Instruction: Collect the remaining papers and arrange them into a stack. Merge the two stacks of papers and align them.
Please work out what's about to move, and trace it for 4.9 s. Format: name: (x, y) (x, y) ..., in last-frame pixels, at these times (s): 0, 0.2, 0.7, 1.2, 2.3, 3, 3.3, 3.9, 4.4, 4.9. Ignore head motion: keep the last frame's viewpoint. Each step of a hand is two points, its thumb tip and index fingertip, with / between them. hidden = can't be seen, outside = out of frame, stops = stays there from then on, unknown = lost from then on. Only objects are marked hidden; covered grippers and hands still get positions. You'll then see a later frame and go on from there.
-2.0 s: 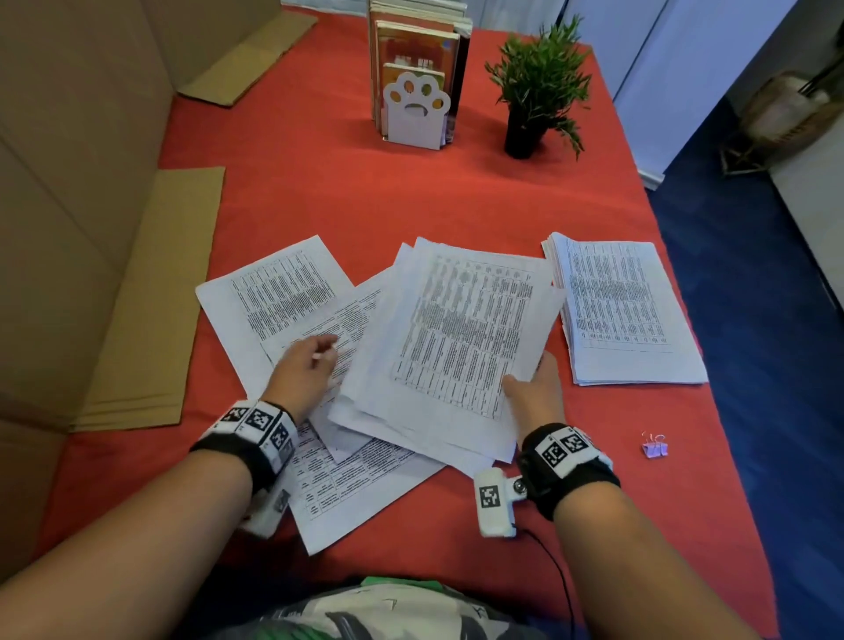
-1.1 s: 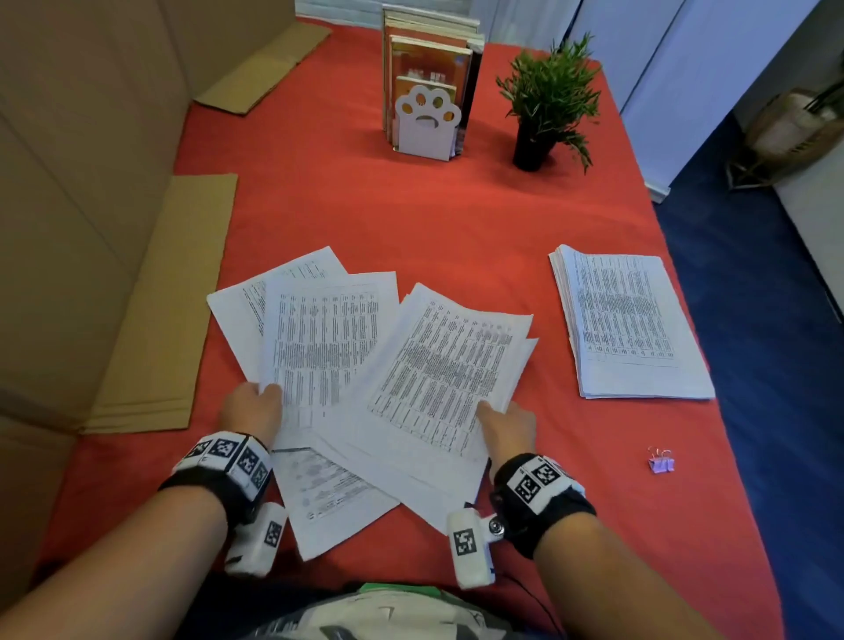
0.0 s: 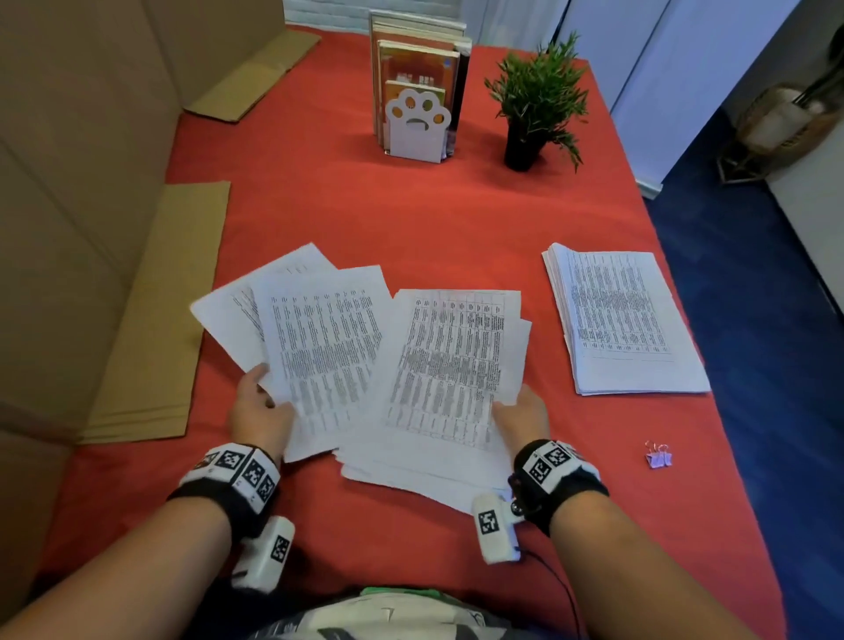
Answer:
bundle of printed papers: (442, 385) (469, 391) (418, 393) (429, 395) (444, 321) (498, 376) (480, 383) (448, 388) (457, 377) (495, 298)
thick stack of printed papers: (622, 321) (622, 321) (622, 321) (622, 321) (622, 321) (614, 321) (604, 320) (536, 291) hidden hidden
left hand: (288, 412)/(264, 366) (252, 406)/(215, 357) (325, 407)/(335, 370) (358, 403)/(349, 369) (380, 364)/(386, 335) (468, 403)/(454, 391) (452, 411)/(431, 401) (406, 389)/(388, 384) (404, 389)/(402, 375) (421, 345)/(437, 299)
right hand: (487, 401)/(489, 394) (531, 399)/(557, 364) (507, 387)/(525, 355) (502, 395)/(510, 373) (503, 361)/(498, 336) (703, 369)/(702, 362) (681, 370)/(695, 367) (623, 345)/(610, 320) (530, 401)/(538, 372) (561, 308)/(565, 282)

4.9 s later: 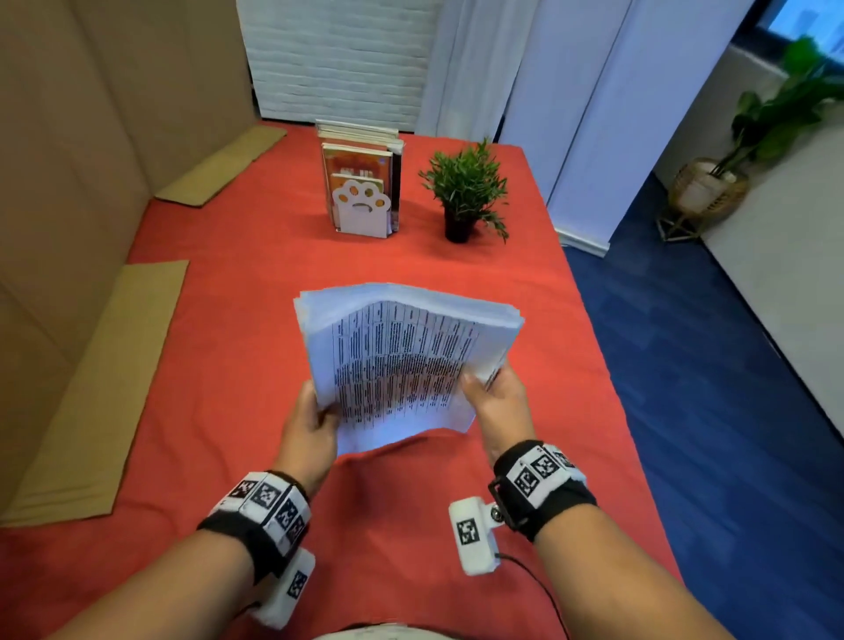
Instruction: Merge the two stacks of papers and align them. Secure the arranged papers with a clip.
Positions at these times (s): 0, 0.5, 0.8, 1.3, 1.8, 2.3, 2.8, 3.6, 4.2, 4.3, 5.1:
bundle of printed papers: (402, 367) (399, 392) (400, 392) (391, 379) (404, 390) (401, 394) (422, 438) (409, 494) (396, 497) stops
purple binder clip: (586, 511) (586, 511) (586, 511) (586, 511) (586, 511) (586, 511) (586, 511) (513, 479) (417, 482) (417, 482) (422, 454)
left hand: (340, 411)/(346, 370) (363, 399)/(341, 367) (363, 411)/(349, 384) (356, 400)/(353, 379) (355, 389)/(357, 377) (362, 420)/(366, 394) (365, 430)/(381, 420) (359, 489)/(354, 496) (367, 460)/(347, 460) (370, 431)/(350, 414) (387, 410)/(385, 409)
right hand: (460, 373)/(463, 350) (448, 420)/(454, 380) (481, 387)/(506, 311) (392, 395)/(352, 324) (470, 371)/(477, 338) (442, 412)/(445, 391) (458, 425)/(460, 408) (514, 473)/(526, 484) (422, 479)/(422, 480) (422, 478)/(422, 478) (420, 451)/(423, 454)

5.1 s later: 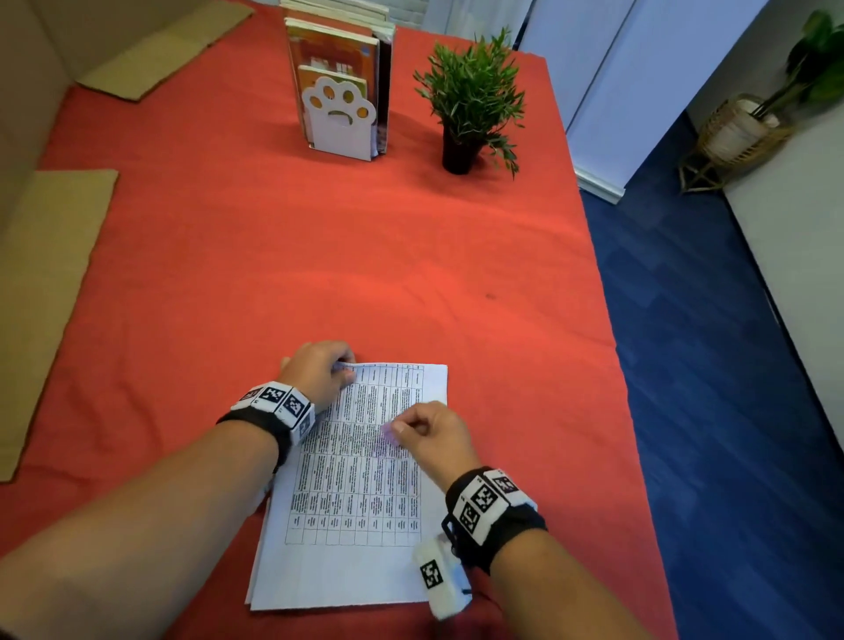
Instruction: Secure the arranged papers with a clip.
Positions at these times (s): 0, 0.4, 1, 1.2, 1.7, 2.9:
bundle of printed papers: (356, 482) (358, 485) (357, 486) (353, 481) (353, 465) (455, 272)
purple binder clip: (390, 433) (383, 361) (363, 366) (372, 364) (358, 350) (461, 213)
left hand: (356, 374)/(352, 374) (361, 379)/(358, 376) (355, 371)/(349, 375) (351, 369)/(348, 372) (338, 362)/(331, 363) (296, 495)/(269, 399)
right hand: (389, 429)/(392, 434) (385, 355)/(384, 353) (371, 370)/(376, 368) (367, 408)/(374, 410) (398, 379)/(428, 300) (513, 353)/(506, 341)

